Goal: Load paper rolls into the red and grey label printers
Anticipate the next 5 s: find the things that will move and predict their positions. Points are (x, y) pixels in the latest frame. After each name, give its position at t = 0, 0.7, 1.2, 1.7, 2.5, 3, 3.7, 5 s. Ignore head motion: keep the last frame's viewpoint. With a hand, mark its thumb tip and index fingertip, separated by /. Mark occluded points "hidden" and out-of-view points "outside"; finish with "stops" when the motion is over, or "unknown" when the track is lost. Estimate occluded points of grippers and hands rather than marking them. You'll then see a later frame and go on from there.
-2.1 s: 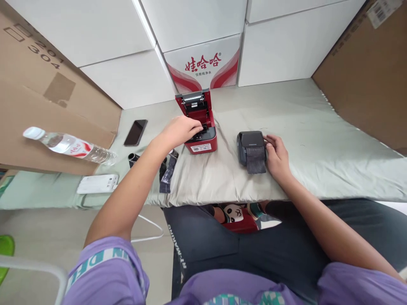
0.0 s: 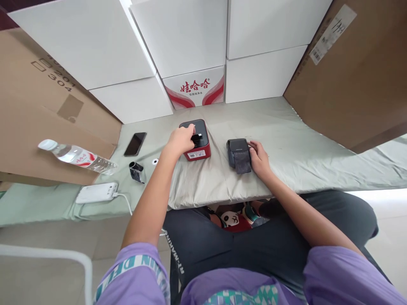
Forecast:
left hand: (188, 141)/(193, 134) (207, 158)/(209, 146) (187, 222)/(194, 214) (184, 235)/(187, 225) (183, 237)/(187, 230) (184, 237)/(189, 230) (197, 225)/(205, 223) (223, 167)/(227, 159)
right hand: (250, 147)/(248, 142) (251, 148)/(250, 144) (253, 150)/(252, 145) (186, 159)/(181, 151) (227, 149)/(224, 140) (225, 149)/(238, 136) (225, 149)/(239, 125) (261, 135)/(252, 136)

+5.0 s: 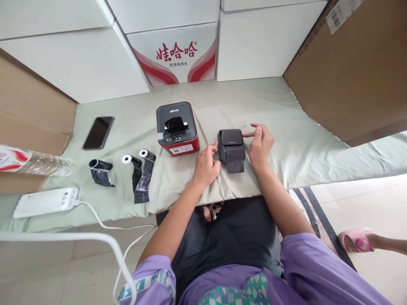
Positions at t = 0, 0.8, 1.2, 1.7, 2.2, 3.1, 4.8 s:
grey label printer: (231, 148) (231, 144) (227, 140) stops
paper roll with wide dark tail: hidden (229, 139) (231, 139) (233, 107) (71, 161) (112, 166) (112, 166)
right hand: (261, 126)/(249, 126) (236, 137)/(232, 133) (234, 140)/(231, 136) (230, 118)/(235, 109) (77, 156)/(78, 153) (135, 124)/(134, 124) (166, 134)/(162, 132)

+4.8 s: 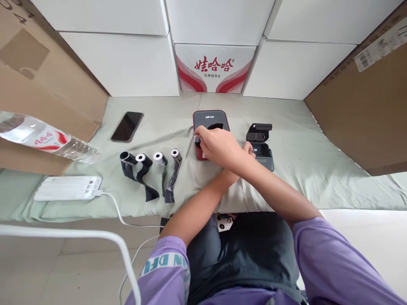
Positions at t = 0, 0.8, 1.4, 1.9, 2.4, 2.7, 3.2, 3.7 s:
paper roll with dark tail: hidden (211, 131) (209, 130) (212, 107) (189, 160) stops
thin paper roll with dark tail: (176, 155) (176, 155) (176, 155) (176, 155) (176, 155) (176, 155) (173, 149) (231, 94)
right hand: (206, 139)/(199, 137) (219, 120)/(208, 115) (215, 132)/(210, 131) (211, 115)/(206, 116) (189, 160)/(185, 160) (184, 155)/(182, 152) (179, 149)/(165, 150) (209, 88)/(201, 67)

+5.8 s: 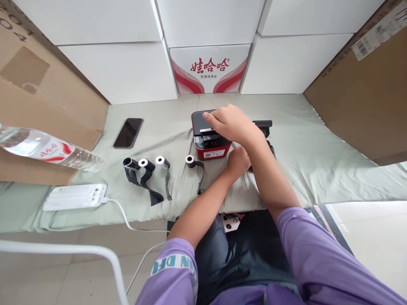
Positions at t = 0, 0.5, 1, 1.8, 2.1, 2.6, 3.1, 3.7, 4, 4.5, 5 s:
white paper roll with grey tail: (162, 163) (162, 163) (162, 163) (276, 155) (281, 133) (269, 138) (263, 141) (268, 140) (272, 141) (262, 144) (265, 147)
right hand: (201, 112)/(210, 127) (200, 113)/(210, 130) (176, 153)/(170, 159) (276, 136)/(263, 138) (284, 135)/(280, 128) (264, 143)/(266, 134) (260, 148)/(257, 133) (262, 146)/(259, 134) (261, 142)/(266, 131) (253, 146)/(256, 135) (277, 129)/(273, 122)

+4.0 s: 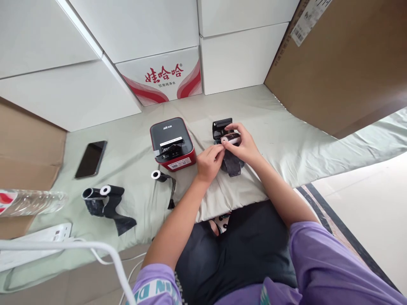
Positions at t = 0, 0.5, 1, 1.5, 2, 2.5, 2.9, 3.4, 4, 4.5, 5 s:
grey label printer: (228, 152) (228, 152) (228, 152) (230, 154) (230, 153) (212, 167) stops
thin paper roll with dark tail: hidden hidden hidden hidden hidden hidden hidden (169, 141) (172, 138) (171, 138) (101, 164)
left hand: (224, 149)/(226, 151) (218, 144)/(218, 145) (218, 147)/(219, 147) (218, 145)/(216, 141) (221, 148)/(217, 136) unknown
right hand: (222, 142)/(225, 129) (220, 146)/(220, 135) (235, 125)/(232, 119) (233, 144)/(230, 133) (233, 149)/(228, 134) unknown

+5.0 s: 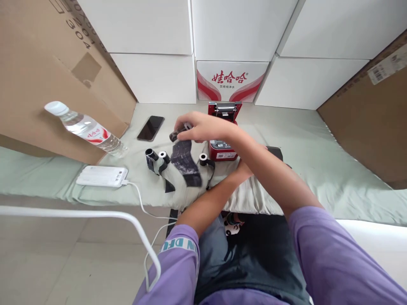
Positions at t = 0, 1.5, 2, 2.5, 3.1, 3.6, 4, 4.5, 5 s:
paper roll with wide dark tail: (165, 158) (252, 91) (232, 106) (234, 109) (234, 116) (229, 127) (231, 130) (221, 127) (224, 134)
thin paper roll with dark tail: (180, 132) (183, 156) stops
right hand: (179, 137)/(177, 135) (251, 83)/(251, 79) (224, 112)/(230, 104) (230, 98)/(232, 107) (233, 124)/(229, 109) (232, 134)/(221, 121) (235, 139)/(222, 126) (234, 130)/(217, 131) (227, 130)/(216, 132)

